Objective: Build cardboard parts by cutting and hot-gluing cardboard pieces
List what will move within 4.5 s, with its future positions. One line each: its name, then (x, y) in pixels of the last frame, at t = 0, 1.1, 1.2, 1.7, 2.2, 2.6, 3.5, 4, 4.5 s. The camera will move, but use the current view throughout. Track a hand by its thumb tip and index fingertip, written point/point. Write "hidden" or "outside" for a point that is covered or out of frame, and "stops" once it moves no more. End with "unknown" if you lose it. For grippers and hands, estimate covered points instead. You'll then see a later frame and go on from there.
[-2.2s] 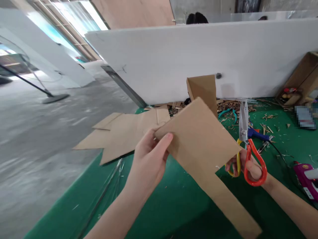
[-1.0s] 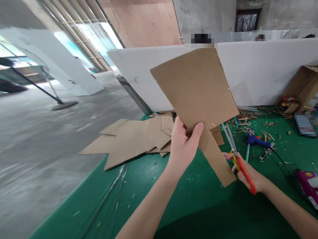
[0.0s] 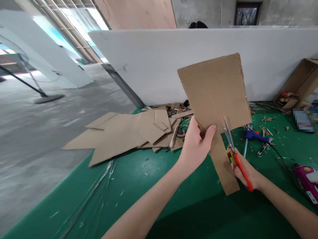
L-shaped cardboard sheet: (217, 108) (221, 111) (222, 111) (223, 113) (223, 112) (221, 112) (221, 117) (217, 118) (217, 119)
left hand: (214, 124)/(210, 116) (219, 130)/(216, 120) (220, 130)/(217, 121) (222, 131)/(218, 123) (220, 127)/(219, 123) (217, 125)/(214, 127) (214, 120)/(213, 131) (209, 118)/(207, 134) (209, 119)/(208, 132)
right hand: (230, 167)/(224, 156) (229, 162)/(229, 160) (229, 161)/(231, 162) (231, 161)/(230, 160) (230, 156)/(233, 163) (228, 161)/(232, 162) (228, 159)/(233, 164) (228, 161)/(233, 166) (227, 160)/(234, 167)

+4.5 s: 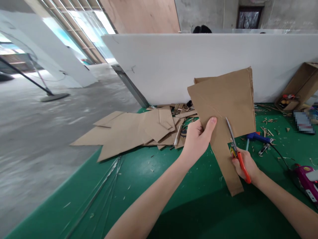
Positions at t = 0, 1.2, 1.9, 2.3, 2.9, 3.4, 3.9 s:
L-shaped cardboard sheet: (222, 118) (222, 118) (181, 104) (214, 147) (212, 142) (196, 102) (186, 95)
red and yellow scissors: (236, 149) (236, 149) (250, 142) (260, 137) (261, 141) (261, 138) (237, 150)
left hand: (215, 117)/(214, 129) (216, 117)/(215, 128) (170, 92)/(173, 100) (218, 138)/(215, 143) (224, 172)/(228, 164) (213, 123)/(212, 128) (206, 117)/(203, 122)

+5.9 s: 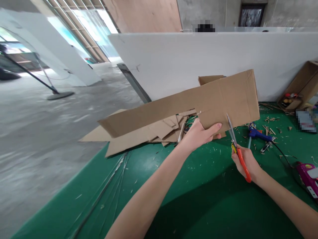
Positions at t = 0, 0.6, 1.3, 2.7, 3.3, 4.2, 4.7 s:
L-shaped cardboard sheet: (204, 103) (206, 105) (212, 107) (202, 104) (181, 107) (214, 137) (216, 136)
red and yellow scissors: (237, 147) (237, 146) (239, 145) (233, 156) (246, 146) (257, 136) (259, 134)
small cardboard square: hidden hidden hidden hidden (215, 166) (215, 166) (223, 175)
left hand: (222, 126)/(219, 127) (224, 129)/(222, 133) (228, 131)/(225, 133) (199, 108)/(203, 119) (169, 117)/(176, 126) (210, 163)/(207, 162) (221, 184)/(219, 164)
right hand: (230, 153)/(233, 159) (231, 152)/(236, 160) (232, 150)/(236, 158) (226, 161)/(233, 164) (238, 149)/(236, 154) (244, 138)/(242, 139) (245, 138)/(244, 139)

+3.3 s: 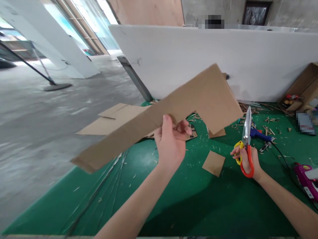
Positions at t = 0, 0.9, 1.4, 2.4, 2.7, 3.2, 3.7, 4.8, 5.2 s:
L-shaped cardboard sheet: (184, 103) (214, 135) (217, 134) (206, 135) (203, 134) (201, 133) (204, 134) (201, 136) (201, 137)
red and yellow scissors: (246, 145) (258, 135) (259, 134) (246, 142) stops
small cardboard square: (214, 163) (214, 163) (222, 172) (223, 155) (226, 155) (226, 153) (225, 154) stops
left hand: (172, 112)/(178, 122) (209, 161)/(207, 159) (220, 182)/(218, 162) (223, 151)/(216, 146) (222, 151)/(223, 146) (222, 150)/(224, 144) (223, 151)/(224, 145) (224, 154)/(225, 149) (225, 154)/(225, 150)
right hand: (239, 148)/(236, 153) (245, 138)/(243, 138) (246, 137)/(244, 138) (232, 153)/(229, 142) (233, 151)/(230, 143) (234, 149)/(231, 143) (233, 150)/(231, 144) stops

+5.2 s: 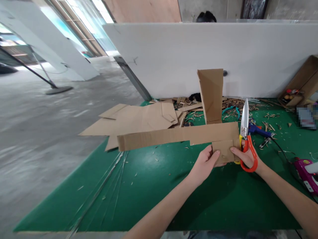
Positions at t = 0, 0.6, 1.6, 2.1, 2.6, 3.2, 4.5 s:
L-shaped cardboard sheet: (199, 134) (201, 134) (190, 132) (181, 89) (184, 96) stops
red and yellow scissors: (245, 137) (243, 139) (247, 139) (240, 141) stops
small cardboard square: (223, 152) (222, 152) (215, 143) (213, 105) (215, 110) stops
left hand: (223, 151)/(223, 146) (223, 150)/(223, 146) (217, 144)/(214, 139) (214, 104)/(211, 100) (216, 109)/(215, 107) (219, 111)/(217, 111) (218, 113)/(217, 110)
right hand: (230, 148)/(228, 139) (229, 147)/(227, 140) (235, 148)/(235, 149) (235, 151)/(233, 148) (235, 150)/(233, 150) (234, 149)/(234, 151) (233, 145)/(237, 153)

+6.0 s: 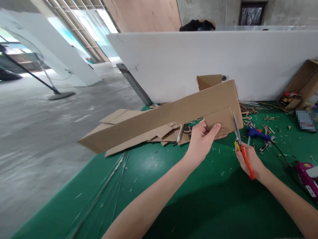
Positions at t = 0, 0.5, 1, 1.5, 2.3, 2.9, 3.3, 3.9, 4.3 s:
L-shaped cardboard sheet: (188, 110) (191, 110) (189, 111) (192, 110) (194, 112) (196, 113) (197, 113) (194, 112) (190, 108)
small cardboard square: (219, 123) (219, 123) (220, 123) (222, 124) stops
left hand: (223, 123)/(222, 121) (222, 124)/(222, 121) (223, 124)/(222, 120) (226, 125)/(225, 124) (226, 128)/(227, 126) (225, 128)/(226, 126) stops

